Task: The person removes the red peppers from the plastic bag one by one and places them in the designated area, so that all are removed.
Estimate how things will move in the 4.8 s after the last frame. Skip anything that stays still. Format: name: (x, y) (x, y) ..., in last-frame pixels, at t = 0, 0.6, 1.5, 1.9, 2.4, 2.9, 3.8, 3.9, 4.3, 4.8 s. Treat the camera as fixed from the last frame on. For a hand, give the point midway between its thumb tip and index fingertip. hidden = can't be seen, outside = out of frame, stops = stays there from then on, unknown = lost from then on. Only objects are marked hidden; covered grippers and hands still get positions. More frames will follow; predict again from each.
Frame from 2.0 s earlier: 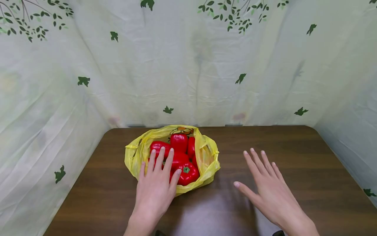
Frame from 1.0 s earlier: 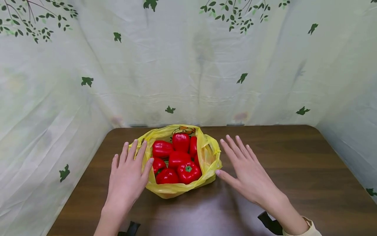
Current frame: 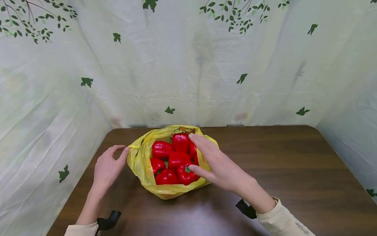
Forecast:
red bell pepper: (187, 174) (187, 174) (187, 173) (188, 175) (189, 172) (192, 160) (216, 157) (220, 157) (232, 159) (243, 159)
right hand: (184, 153) (177, 166) (179, 172) (182, 177) (182, 174) (185, 160) (212, 156) (216, 156) (227, 157) (237, 157)

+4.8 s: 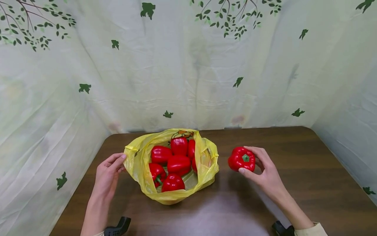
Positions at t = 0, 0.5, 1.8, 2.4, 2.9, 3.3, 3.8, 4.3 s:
red bell pepper: (242, 160) (239, 157) (234, 151) stops
right hand: (236, 159) (234, 155) (229, 145) (232, 140) (220, 139) (197, 147) (174, 161) (185, 163)

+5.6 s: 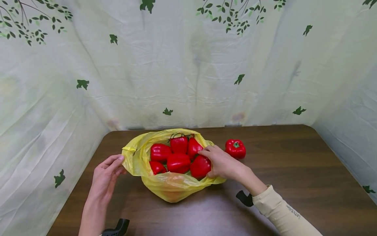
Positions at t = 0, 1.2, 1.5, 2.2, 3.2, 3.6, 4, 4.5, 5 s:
red bell pepper: (200, 167) (194, 156) (195, 148) (189, 142) (215, 143) (231, 142) (246, 139) (259, 140) (263, 144)
right hand: (197, 165) (192, 157) (193, 149) (188, 143) (209, 143) (223, 141) (236, 137) (248, 140) (251, 144)

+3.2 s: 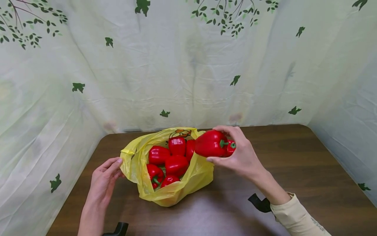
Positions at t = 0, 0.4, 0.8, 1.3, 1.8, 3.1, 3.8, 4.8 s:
red bell pepper: (211, 144) (227, 143) (242, 139) (255, 140) (259, 144) (251, 148) stops
right hand: (206, 144) (219, 142) (233, 138) (245, 140) (248, 144) (241, 146) (239, 142) (205, 144)

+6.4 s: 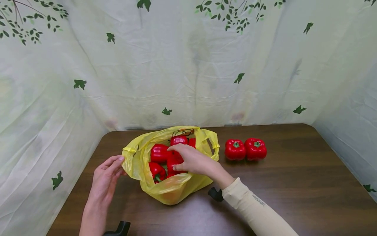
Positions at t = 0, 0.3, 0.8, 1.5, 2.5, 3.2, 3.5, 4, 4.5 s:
red bell pepper: (176, 163) (175, 163) (175, 163) (173, 158) (187, 153) (226, 145) (241, 144) (263, 141) (281, 142)
right hand: (165, 160) (166, 163) (168, 163) (167, 157) (186, 154) (223, 147) (238, 145) (260, 142) (278, 143)

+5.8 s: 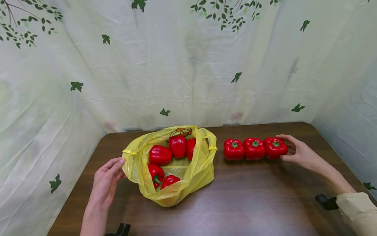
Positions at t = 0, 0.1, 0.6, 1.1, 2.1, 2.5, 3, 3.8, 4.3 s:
right hand: (272, 147) (272, 147) (272, 146) (274, 141) (236, 140) (219, 140) (191, 140) (174, 147) (183, 149)

